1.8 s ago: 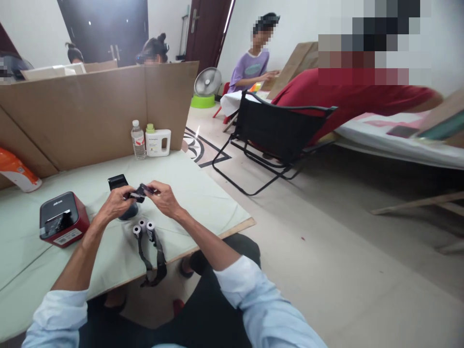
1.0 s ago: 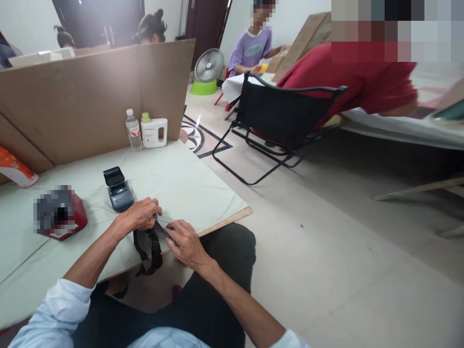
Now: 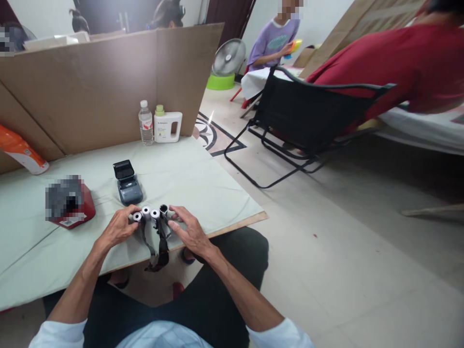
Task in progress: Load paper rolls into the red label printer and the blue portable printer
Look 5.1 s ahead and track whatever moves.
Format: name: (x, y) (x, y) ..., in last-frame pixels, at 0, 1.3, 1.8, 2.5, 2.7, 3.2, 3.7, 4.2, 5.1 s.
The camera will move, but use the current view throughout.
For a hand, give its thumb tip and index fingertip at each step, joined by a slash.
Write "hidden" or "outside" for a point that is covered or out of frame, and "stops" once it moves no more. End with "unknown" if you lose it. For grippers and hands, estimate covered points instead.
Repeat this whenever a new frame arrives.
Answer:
blue portable printer: (128, 186) (128, 186) (128, 186) (128, 186) (128, 186) (128, 186) (124, 188) (124, 188) (122, 193)
white paper roll with black strip: (137, 217) (130, 225) stops
white paper roll with black strip: (146, 212) (138, 200) (126, 178) (125, 184) (125, 184) (125, 186) (125, 186) (125, 186) hidden
left hand: (136, 223)/(143, 214) (129, 201)/(137, 197) (122, 181)/(126, 178) (120, 188)/(125, 184) (120, 187)/(125, 183) (120, 189)/(124, 185) (119, 184)/(113, 167) (118, 181)/(116, 166) (123, 206)/(122, 187)
right hand: (170, 221)/(167, 208) (154, 208)/(149, 192) (131, 181)/(125, 182) (130, 189)/(125, 188) (129, 189)/(125, 190) (129, 191)/(126, 192) (129, 197)/(127, 198) (129, 197)/(128, 199) (130, 196)/(126, 194)

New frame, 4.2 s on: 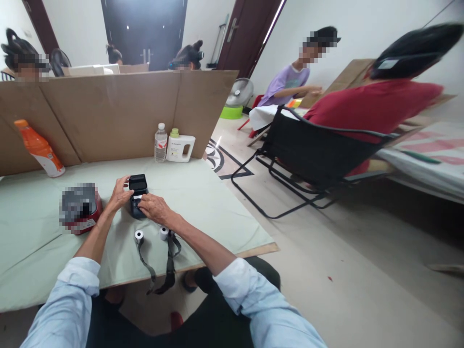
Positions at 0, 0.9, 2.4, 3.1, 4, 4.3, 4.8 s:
blue portable printer: (138, 198) (138, 203) (147, 200) (178, 196) (176, 199) stops
left hand: (131, 191)/(131, 177) (133, 217)/(134, 197) (141, 215)/(140, 194) (168, 212)/(172, 191) (134, 226)/(135, 219) (162, 215)/(165, 206) (166, 217)/(170, 211)
right hand: (141, 208)/(139, 210) (142, 207)/(138, 205) (152, 212)/(152, 192) (181, 209)/(183, 191) (180, 210)/(182, 194) stops

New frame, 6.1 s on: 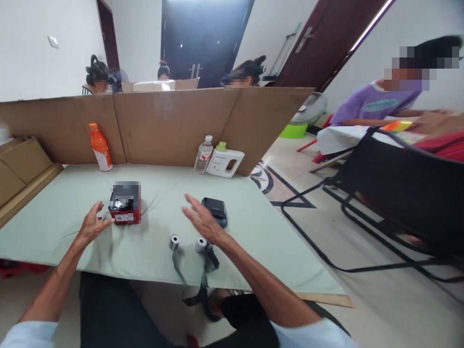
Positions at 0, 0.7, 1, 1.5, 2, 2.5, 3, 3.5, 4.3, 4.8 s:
red label printer: (126, 204) (151, 193) (174, 199) stops
left hand: (114, 217)/(105, 202) (152, 212)/(146, 188) (174, 217)/(167, 191) (169, 214)/(164, 190) (166, 213)/(165, 198) (165, 212)/(164, 202) stops
right hand: (184, 208)/(184, 195) (163, 196)/(153, 191) (188, 200)/(176, 198) (187, 208)/(184, 190) (181, 214)/(183, 189) (181, 216)/(182, 193) (181, 215)/(184, 191) (180, 215)/(183, 192) (181, 216)/(183, 191) (181, 216)/(181, 196)

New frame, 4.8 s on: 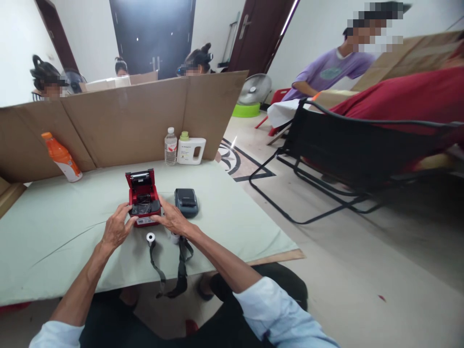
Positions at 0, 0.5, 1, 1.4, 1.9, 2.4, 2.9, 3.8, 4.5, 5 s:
white paper roll with black strip: (151, 239) (151, 239) (151, 239) (151, 239) (151, 239) (151, 239) (151, 239) (151, 239) (151, 239) (141, 229)
white paper roll with black strip: hidden hidden (141, 195) (140, 196) (129, 194) (111, 219) (201, 224) (182, 231) (174, 235) (174, 235)
left hand: (134, 216)/(134, 207) (133, 214)/(136, 206) (136, 202)/(136, 191) (143, 199)/(144, 196) (131, 196)/(132, 193) (119, 219)/(124, 213) (195, 224)/(208, 224) (173, 230)/(179, 235) (143, 242)/(155, 232) (140, 233)/(148, 224)
right hand: (152, 217)/(149, 197) (146, 216)/(144, 197) (141, 184)/(143, 191) (136, 173)/(146, 179) (128, 176)/(135, 184) (157, 217)/(158, 226) (234, 245)/(237, 253) (210, 263)/(208, 266) (203, 255)/(198, 248) (173, 237)/(169, 232)

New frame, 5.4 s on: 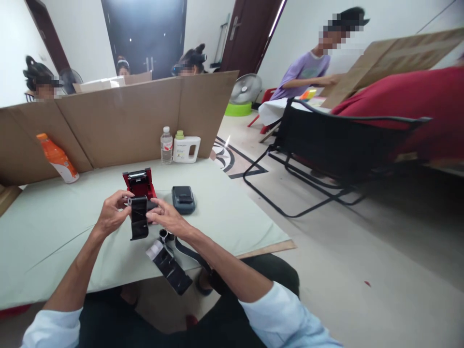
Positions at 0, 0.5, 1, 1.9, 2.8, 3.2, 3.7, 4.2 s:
red label printer: (140, 191) (140, 191) (140, 191) (141, 201) stops
left hand: (132, 207)/(134, 199) (131, 197)/(135, 192) (132, 199)/(139, 195) (128, 184)/(125, 170) (132, 216)/(135, 200) stops
right hand: (144, 215)/(146, 199) (142, 210)/(141, 204) (141, 215)/(140, 211) (142, 222)/(140, 220) (150, 221)/(148, 221) (154, 215)/(150, 196) stops

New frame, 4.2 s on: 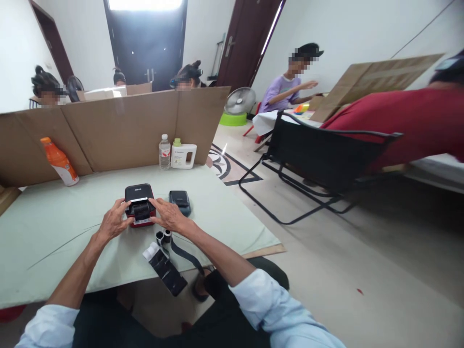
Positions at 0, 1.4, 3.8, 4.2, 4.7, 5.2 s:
red label printer: (140, 205) (138, 204) (94, 214) stops
blue portable printer: (180, 202) (180, 202) (178, 202) (168, 200) (148, 206) (149, 205)
left hand: (131, 217)/(132, 202) (131, 217)/(129, 198) (166, 213)/(166, 201) (163, 214)/(164, 202) (141, 221)/(137, 207) (152, 251)/(157, 245)
right hand: (151, 218)/(147, 201) (151, 217)/(146, 199) (185, 198)/(188, 203) (171, 199)/(172, 205) (157, 207)/(155, 208) (166, 212)/(165, 219)

